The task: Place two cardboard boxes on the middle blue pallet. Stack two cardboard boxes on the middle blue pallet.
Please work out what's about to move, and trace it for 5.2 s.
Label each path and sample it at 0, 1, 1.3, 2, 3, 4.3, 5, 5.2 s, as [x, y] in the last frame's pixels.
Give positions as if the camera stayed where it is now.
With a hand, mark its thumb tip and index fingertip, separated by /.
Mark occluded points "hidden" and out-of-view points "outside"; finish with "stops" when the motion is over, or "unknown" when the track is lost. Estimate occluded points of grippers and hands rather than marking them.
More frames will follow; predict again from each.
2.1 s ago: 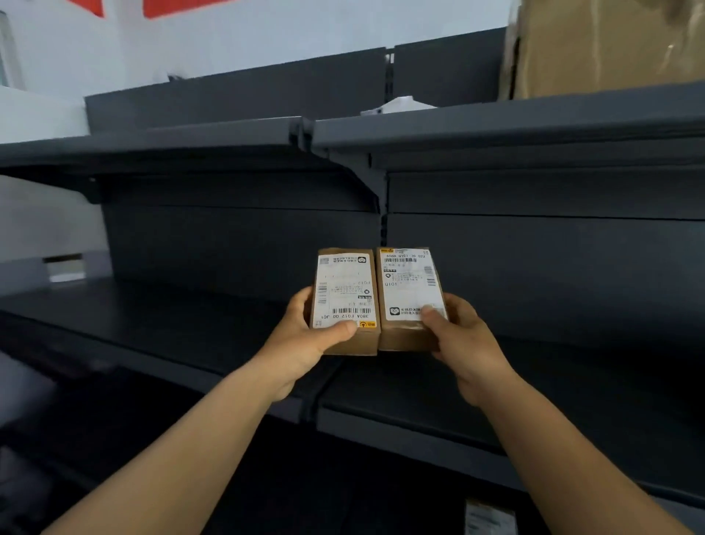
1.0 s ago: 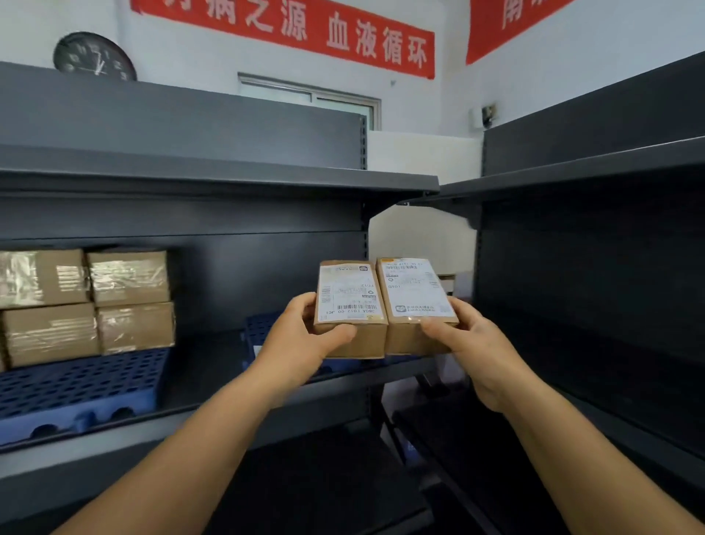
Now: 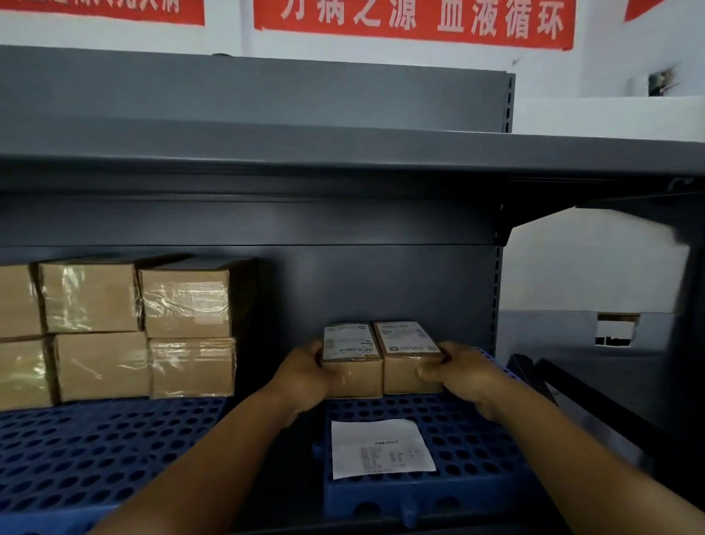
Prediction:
left hand: [344, 381]/[341, 348] [457, 420]/[414, 340] outside/[535, 428] unknown
right hand: [413, 371]/[423, 350] [477, 397]/[505, 354] outside unknown

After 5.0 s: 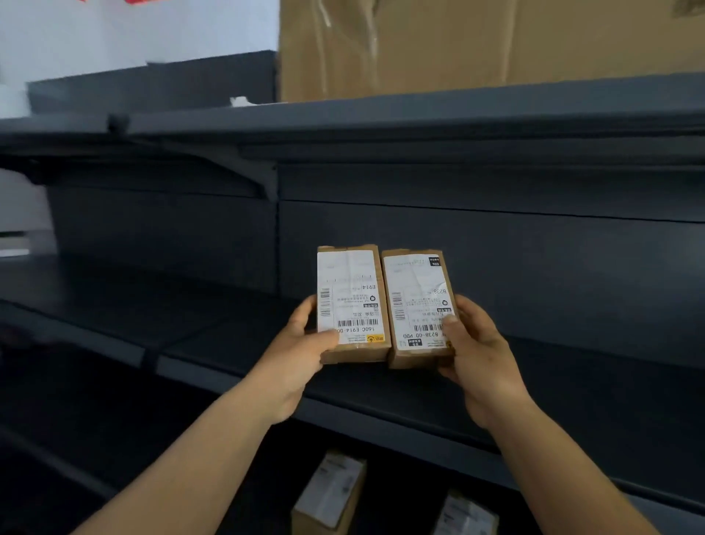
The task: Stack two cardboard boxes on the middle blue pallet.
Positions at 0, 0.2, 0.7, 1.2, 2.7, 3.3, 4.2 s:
small labeled cardboard box: [351, 302] [218, 299] outside outside outside stops
small labeled cardboard box: [420, 307] [280, 300] outside outside outside outside outside
left hand: [343, 337]/[328, 287] [204, 330]/[192, 286] outside outside outside outside outside
right hand: [449, 313]/[447, 290] [320, 304]/[315, 287] outside outside outside outside outside

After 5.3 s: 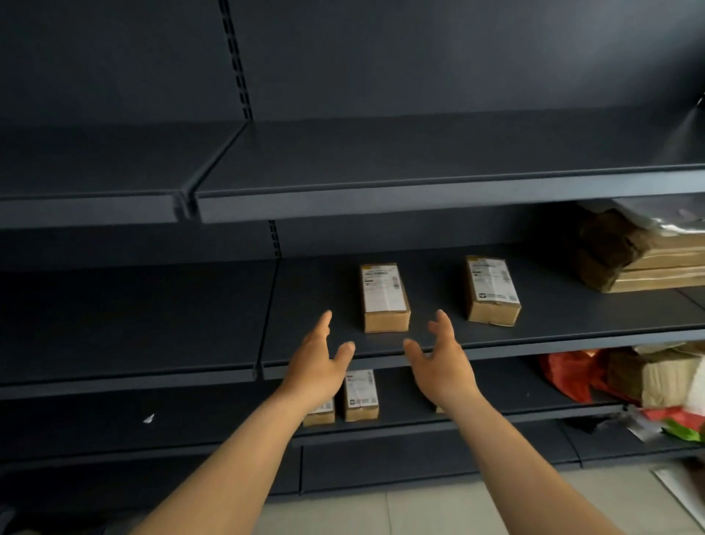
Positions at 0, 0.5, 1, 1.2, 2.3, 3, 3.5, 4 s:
small labeled cardboard box: [384, 296] [383, 290] [408, 283] [417, 284] [396, 286] outside hidden hidden
small labeled cardboard box: [492, 289] [492, 289] [492, 289] [493, 284] [429, 276] [87, 364] hidden hidden
left hand: [352, 338]/[328, 304] [375, 299]/[359, 291] [408, 295]/[391, 291] [419, 294]/[396, 285] [403, 307]/[373, 290] outside unknown
right hand: [406, 336]/[441, 303] [396, 308]/[418, 289] [419, 292]/[429, 279] [456, 284]/[481, 258] [435, 304]/[452, 262] [79, 463]/[128, 332] unknown

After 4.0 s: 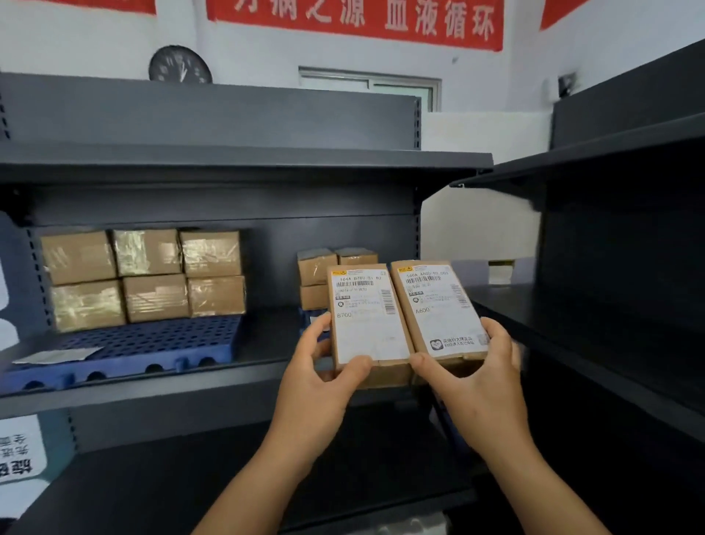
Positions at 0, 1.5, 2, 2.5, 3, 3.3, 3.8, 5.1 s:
small labeled cardboard box: [368, 323] [317, 238] stops
small labeled cardboard box: [439, 315] [356, 234] stops
left hand: [367, 354]/[333, 303] [310, 232]/[310, 236] [322, 240]/[306, 240] [358, 286]/[335, 258] [399, 425]/[388, 373] outside/[423, 499] outside unknown
right hand: [414, 357]/[474, 308] [365, 235]/[366, 228] [360, 240]/[382, 227] [377, 283]/[392, 262] [431, 420]/[458, 388] outside unknown

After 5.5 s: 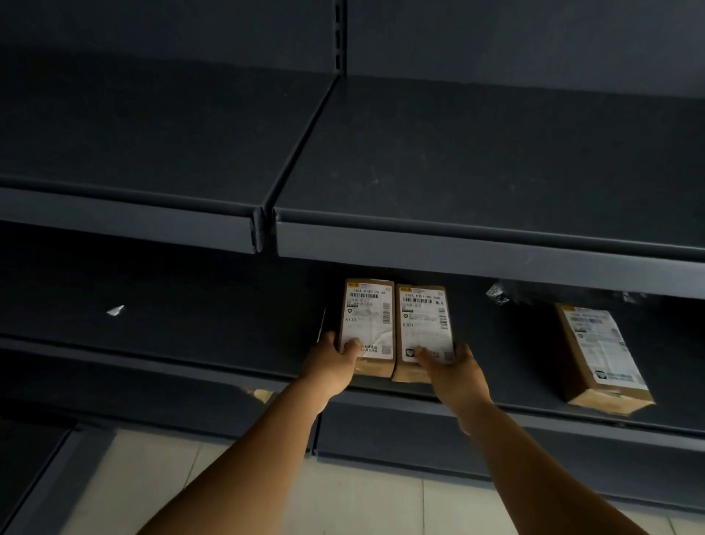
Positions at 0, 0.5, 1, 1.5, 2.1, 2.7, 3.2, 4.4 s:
small labeled cardboard box: [367, 327] [244, 385] hidden hidden hidden hidden hidden hidden
small labeled cardboard box: [424, 332] [340, 368] hidden hidden hidden hidden hidden hidden
left hand: [357, 337]/[349, 337] [218, 417]/[213, 392] unknown
right hand: [415, 349]/[435, 347] [355, 408]/[360, 376] unknown

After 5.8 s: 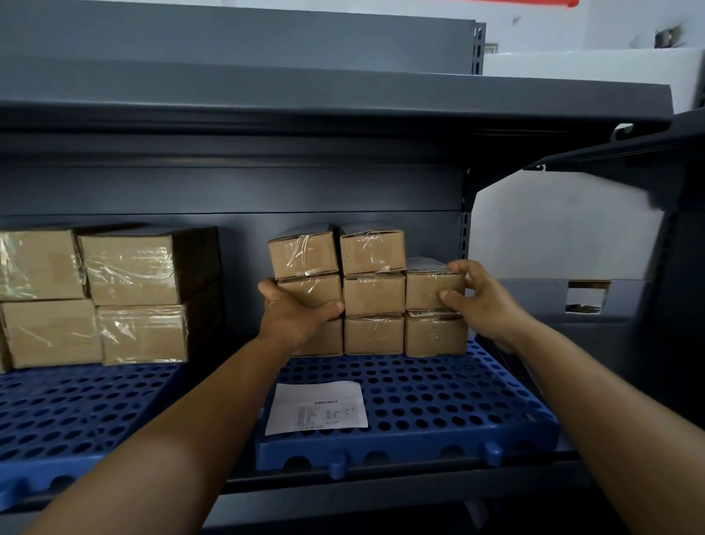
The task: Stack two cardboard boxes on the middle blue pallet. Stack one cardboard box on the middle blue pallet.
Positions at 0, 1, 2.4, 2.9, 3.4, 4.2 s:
left hand: [340, 303]/[288, 278] [337, 328]/[292, 296] unknown
right hand: [439, 289]/[442, 266] [449, 309]/[466, 290] unknown

